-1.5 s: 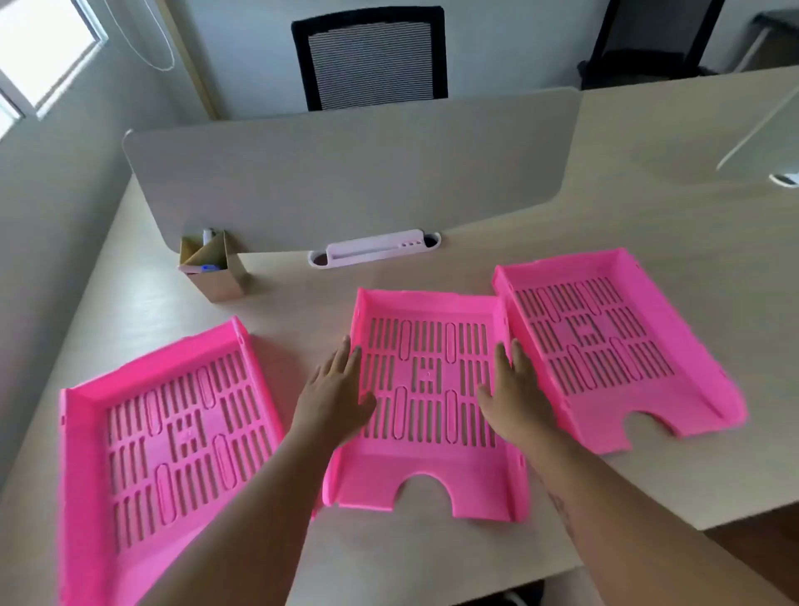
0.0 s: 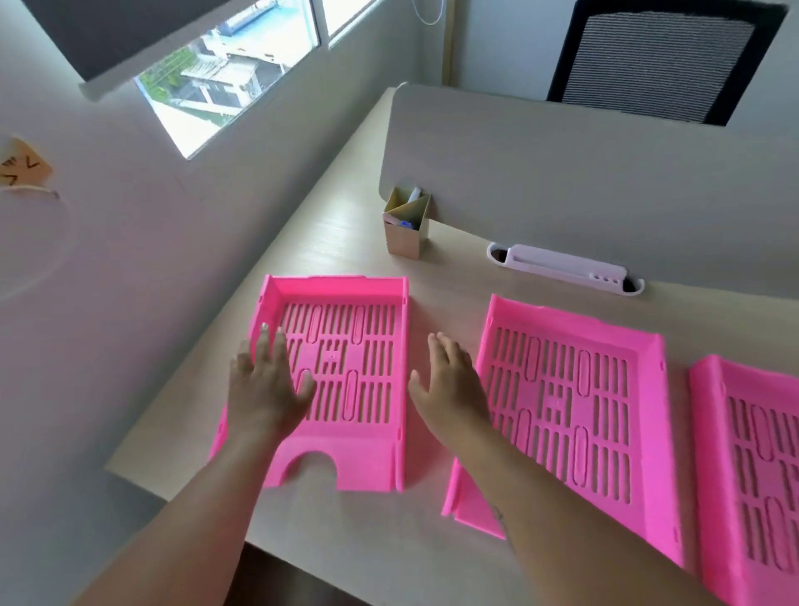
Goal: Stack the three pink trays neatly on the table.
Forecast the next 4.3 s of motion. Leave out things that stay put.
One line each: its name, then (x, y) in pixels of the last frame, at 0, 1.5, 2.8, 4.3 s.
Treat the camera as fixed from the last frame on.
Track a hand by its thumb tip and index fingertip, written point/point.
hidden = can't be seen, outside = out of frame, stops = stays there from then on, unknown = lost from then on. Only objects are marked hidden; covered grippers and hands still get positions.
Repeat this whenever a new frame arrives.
pink plastic letter tray: (328, 372) (579, 421) (566, 396) (564, 393)
pink plastic letter tray: (764, 481) (764, 481) (764, 481) (714, 468)
left hand: (308, 374)/(274, 333) (481, 402)/(481, 405) (473, 392)/(487, 419) (729, 510)/(720, 508)
right hand: (417, 369)/(434, 331) (694, 468)/(701, 436) (683, 447)/(658, 494) outside

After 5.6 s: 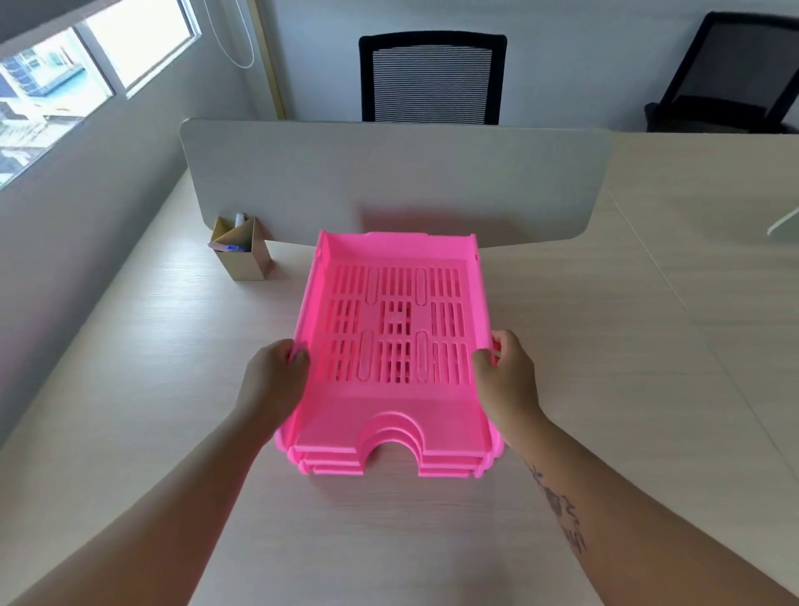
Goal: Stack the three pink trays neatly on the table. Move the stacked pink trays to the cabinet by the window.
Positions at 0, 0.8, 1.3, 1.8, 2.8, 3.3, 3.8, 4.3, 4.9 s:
pink plastic letter tray: (393, 356) (393, 351) (394, 345) (386, 331) hidden hidden hidden hidden hidden
pink plastic letter tray: (393, 381) (394, 373) (396, 368) (389, 357) hidden hidden hidden hidden hidden
pink plastic letter tray: (396, 335) (389, 332) (391, 331) (384, 306) hidden hidden hidden hidden hidden
left hand: (298, 345)/(299, 375) (296, 414)/(315, 409) (311, 414)/(320, 408) (301, 390)/(320, 390) unknown
right hand: (484, 349)/(477, 345) (483, 392)/(474, 369) (472, 411)/(471, 407) (472, 373)/(463, 372) unknown

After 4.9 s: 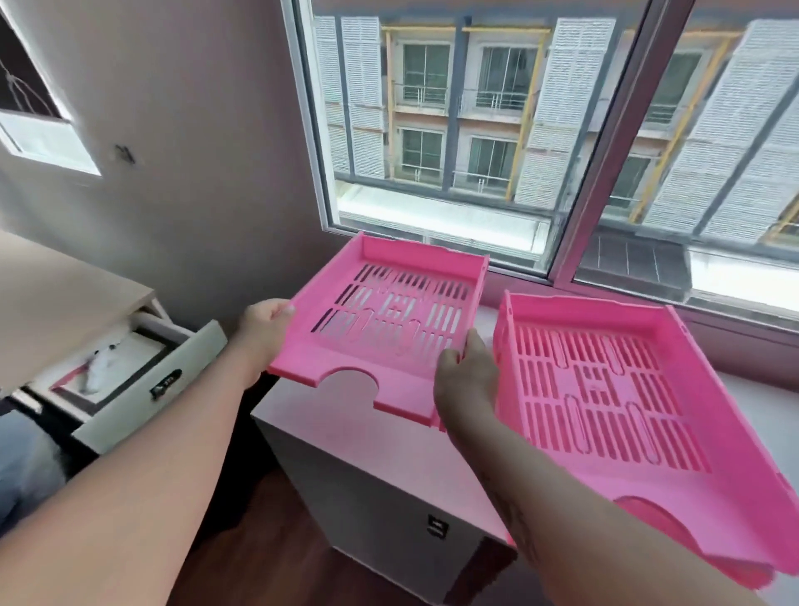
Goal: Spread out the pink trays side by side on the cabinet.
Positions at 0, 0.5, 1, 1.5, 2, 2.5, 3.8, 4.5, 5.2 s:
pink plastic letter tray: (605, 402) (605, 402) (605, 402) (591, 404) (560, 371) (646, 378) (731, 449) (746, 446) (736, 444)
pink plastic letter tray: (581, 453) (581, 453) (581, 453) (581, 453) (581, 453) (581, 453) (542, 385) (551, 382) (541, 382)
pink plastic letter tray: (393, 317) (404, 337) stops
left hand: (289, 308)/(301, 305) (319, 335)/(328, 340) (455, 281)/(443, 267) (521, 398)/(528, 416) (489, 343)/(486, 366) (567, 345)/(569, 370) (575, 456)/(545, 415) (554, 436)/(533, 394) (466, 370)/(454, 341)
right hand: (457, 355)/(454, 336) (460, 377)/(475, 358) (606, 307)/(613, 294) (747, 450)/(716, 437) (683, 417)/(661, 412) outside/(781, 437) outside (692, 457)/(681, 435) (630, 442)/(652, 390)

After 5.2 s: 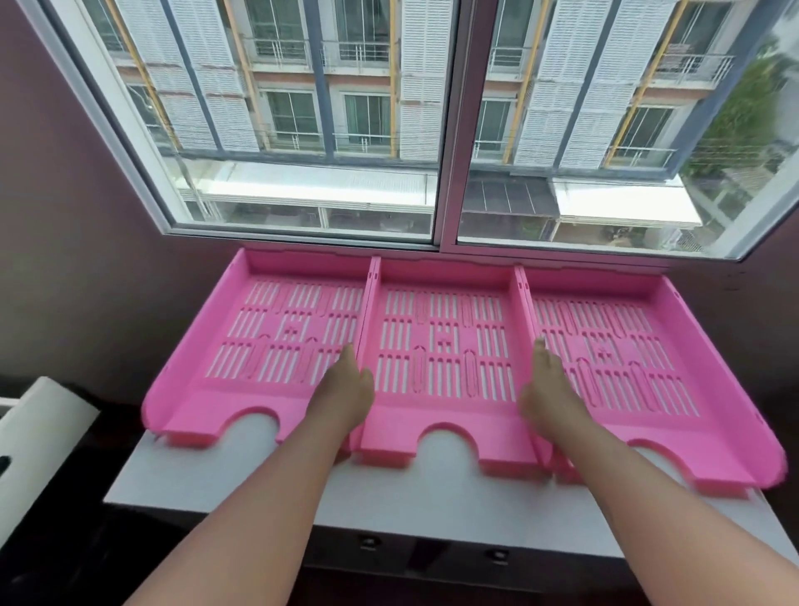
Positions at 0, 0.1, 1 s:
left hand: (365, 368)/(348, 337) (368, 372)/(346, 334) (346, 468)/(260, 442)
right hand: (532, 392)/(542, 337) (521, 388)/(545, 336) (562, 479)/(661, 470)

